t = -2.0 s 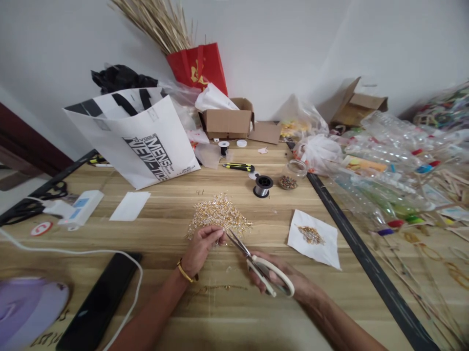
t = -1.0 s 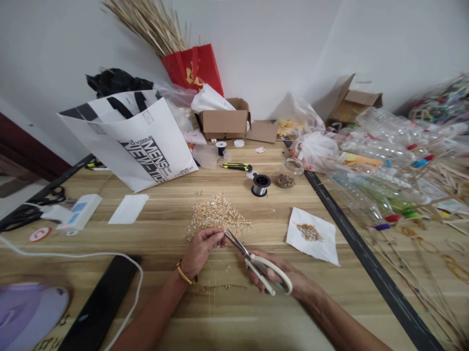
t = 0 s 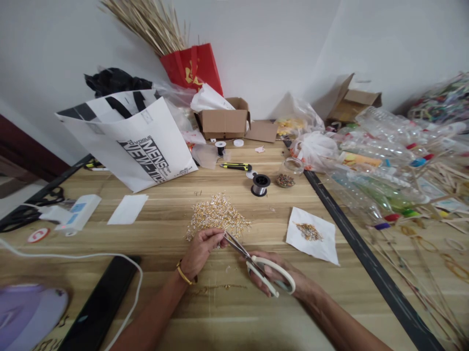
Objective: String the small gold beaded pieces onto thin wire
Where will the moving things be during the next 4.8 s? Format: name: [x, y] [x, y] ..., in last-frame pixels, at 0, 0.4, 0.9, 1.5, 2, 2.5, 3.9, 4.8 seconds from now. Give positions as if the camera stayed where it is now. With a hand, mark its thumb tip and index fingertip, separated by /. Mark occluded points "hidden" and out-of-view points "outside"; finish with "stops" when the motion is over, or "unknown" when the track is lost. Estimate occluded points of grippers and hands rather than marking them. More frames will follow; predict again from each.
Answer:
white-handled scissors: [258, 265] [258, 263] [258, 265] [257, 265] [255, 265] hidden [243, 327] [243, 327]
thin beaded wire strand: [224, 237] [225, 237] [224, 239] [223, 240] [222, 241] [220, 238] [224, 247] [216, 256]
left hand: [224, 235]/[227, 235] [226, 236]/[227, 236] [229, 239]/[229, 245] [228, 239]/[229, 244] [226, 238]/[227, 237] [219, 232]/[220, 231] [215, 249]/[219, 251] [198, 256]/[200, 259]

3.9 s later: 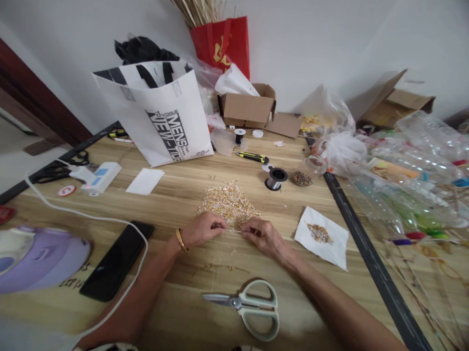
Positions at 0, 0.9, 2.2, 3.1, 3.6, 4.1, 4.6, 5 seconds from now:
thin beaded wire strand: [233, 231] [224, 238] [220, 237] [233, 237] [232, 241] [234, 240] [237, 238] [238, 237]
left hand: [224, 231]/[227, 234] [207, 234]/[209, 237] [199, 232]/[199, 235] [228, 238]/[231, 240] [227, 246]/[227, 248] [233, 245]/[230, 249] [236, 239]/[234, 241] [236, 236]/[236, 238]
right hand: [245, 234]/[241, 235] [242, 242]/[240, 248] [243, 243]/[242, 249] [240, 248]/[235, 246] [236, 249]/[232, 249] [238, 244]/[236, 246] [239, 237]/[239, 238] [238, 240]/[238, 234]

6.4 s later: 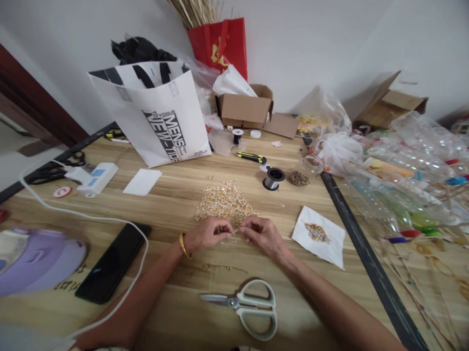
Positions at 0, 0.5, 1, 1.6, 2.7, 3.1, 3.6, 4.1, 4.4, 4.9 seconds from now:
left hand: [231, 235]/[232, 237] [232, 236]/[233, 239] [237, 244]/[241, 234] [232, 235]/[228, 237] [232, 247]/[235, 250] [234, 251]/[234, 256] [233, 250]/[233, 255] [237, 243]/[238, 246] stops
right hand: [240, 229]/[241, 233] [237, 235]/[240, 239] [237, 240]/[237, 244] [243, 258]/[237, 255] [253, 246]/[244, 228] [247, 247]/[240, 228] [253, 231]/[247, 223] [246, 246]/[246, 235] [243, 247]/[239, 243] [245, 246]/[240, 245]

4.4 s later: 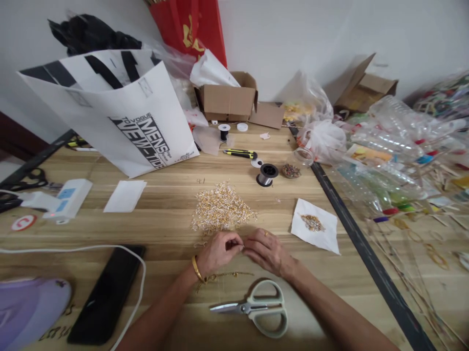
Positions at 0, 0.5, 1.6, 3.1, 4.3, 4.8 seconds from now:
left hand: [241, 247]/[242, 251] [241, 249]/[242, 251] [231, 244]/[231, 247] [241, 246]/[240, 251] stops
right hand: [247, 253]/[243, 249] [249, 252]/[244, 250] [253, 243]/[250, 246] [253, 244]/[252, 248] [264, 197]/[265, 202] [271, 195]/[268, 196]

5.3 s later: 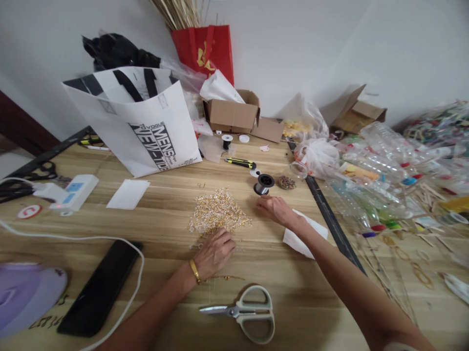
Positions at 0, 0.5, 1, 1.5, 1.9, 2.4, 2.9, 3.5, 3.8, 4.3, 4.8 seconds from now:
right hand: [261, 206]/[261, 209] [258, 207]/[257, 211] [270, 213]/[269, 215] [273, 201]/[270, 202] [269, 200]/[266, 203] [268, 202]/[266, 205] [248, 201]/[249, 198] [241, 189]/[242, 190] [245, 193]/[245, 195] [242, 190]/[241, 192] [251, 204]/[252, 209]

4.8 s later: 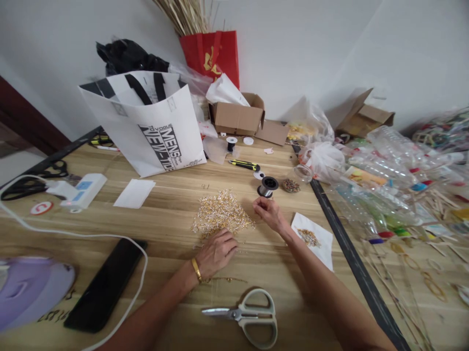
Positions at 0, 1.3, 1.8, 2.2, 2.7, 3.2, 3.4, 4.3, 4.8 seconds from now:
white paper tissue: [311, 240] [311, 240] [311, 240] [310, 241] [307, 240] [277, 232] [262, 227] [244, 222] [246, 219]
left hand: [238, 247]/[237, 251] [247, 251]/[244, 255] [244, 253]/[240, 257] [240, 247]/[236, 250] [231, 233]/[228, 237] [230, 232]/[228, 236] stops
right hand: [255, 205]/[255, 211] [250, 242]/[240, 237] [271, 256]/[268, 255] [319, 236]/[323, 222] [316, 252]/[312, 230] [292, 241]/[281, 227] [278, 235]/[267, 226] [248, 215]/[244, 218] [254, 207]/[250, 210]

